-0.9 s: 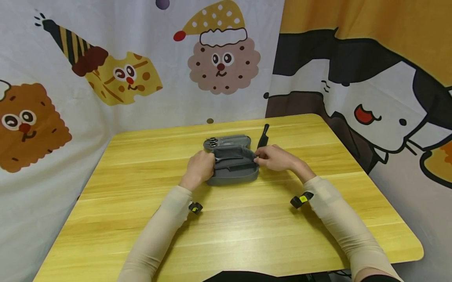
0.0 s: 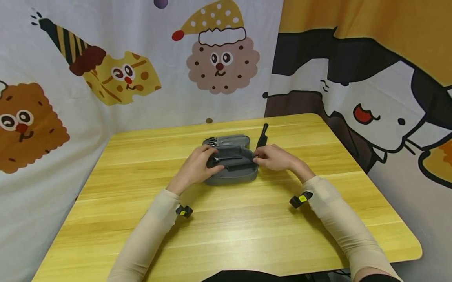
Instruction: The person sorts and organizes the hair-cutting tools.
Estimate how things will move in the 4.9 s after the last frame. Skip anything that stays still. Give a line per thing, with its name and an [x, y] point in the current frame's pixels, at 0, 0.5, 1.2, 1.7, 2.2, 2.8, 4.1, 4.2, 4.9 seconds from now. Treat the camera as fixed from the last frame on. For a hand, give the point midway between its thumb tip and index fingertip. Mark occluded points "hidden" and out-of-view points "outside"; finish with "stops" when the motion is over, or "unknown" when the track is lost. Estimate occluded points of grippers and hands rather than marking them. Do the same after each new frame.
left hand: [222, 160] [216, 162] [215, 165] stops
right hand: [255, 162] [254, 161] [254, 160] [254, 160] [254, 159] [254, 149] [258, 142] [257, 144] [258, 147]

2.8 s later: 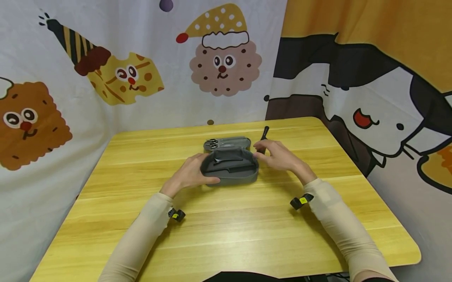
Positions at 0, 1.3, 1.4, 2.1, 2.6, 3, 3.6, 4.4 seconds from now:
right hand: [255, 151] [259, 144] [258, 146] [258, 149] [263, 152] [271, 155] [277, 152] [274, 146]

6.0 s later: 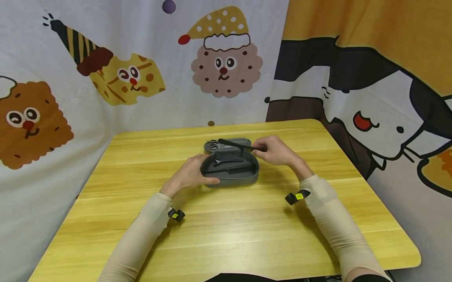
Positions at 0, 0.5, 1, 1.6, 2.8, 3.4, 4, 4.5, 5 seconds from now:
black handled comb: [243, 146] [241, 149] [239, 151] [236, 158] [235, 161] stops
left hand: [216, 168] [216, 168] [218, 161] [230, 161] [225, 162] [221, 160] [214, 159] stops
right hand: [254, 153] [251, 155] [252, 157] [248, 160] [244, 165] [245, 153] [255, 144] [261, 144] [261, 154]

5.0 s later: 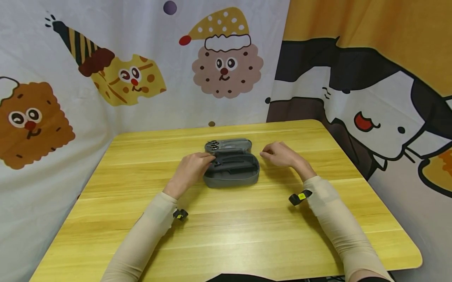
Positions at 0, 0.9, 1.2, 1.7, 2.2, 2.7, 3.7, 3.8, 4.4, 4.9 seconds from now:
black handled comb: [233, 160] [233, 161] [233, 162] [234, 165] [234, 166] [234, 167] stops
left hand: [214, 160] [214, 163] [213, 164] [215, 168] [218, 172] [217, 174] [220, 174] stops
right hand: [262, 154] [256, 160] stops

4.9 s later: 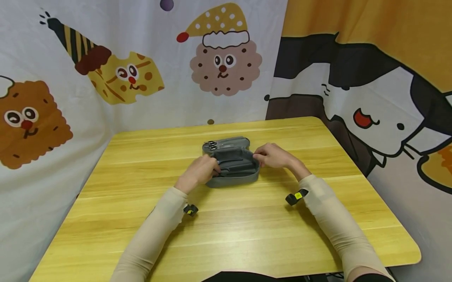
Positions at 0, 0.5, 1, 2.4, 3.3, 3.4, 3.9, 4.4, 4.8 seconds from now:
left hand: [220, 174] [221, 174] [220, 174] [205, 145] [207, 151] stops

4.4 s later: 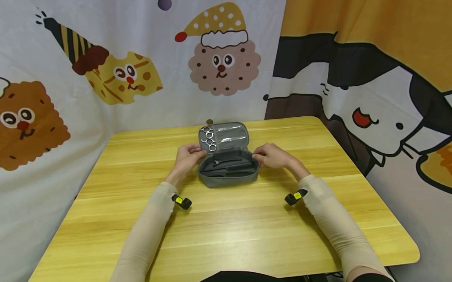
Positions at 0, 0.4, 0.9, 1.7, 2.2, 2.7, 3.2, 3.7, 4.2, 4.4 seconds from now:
left hand: [206, 150] [206, 152] [206, 154] [205, 158] [206, 159] [224, 162] [225, 168] stops

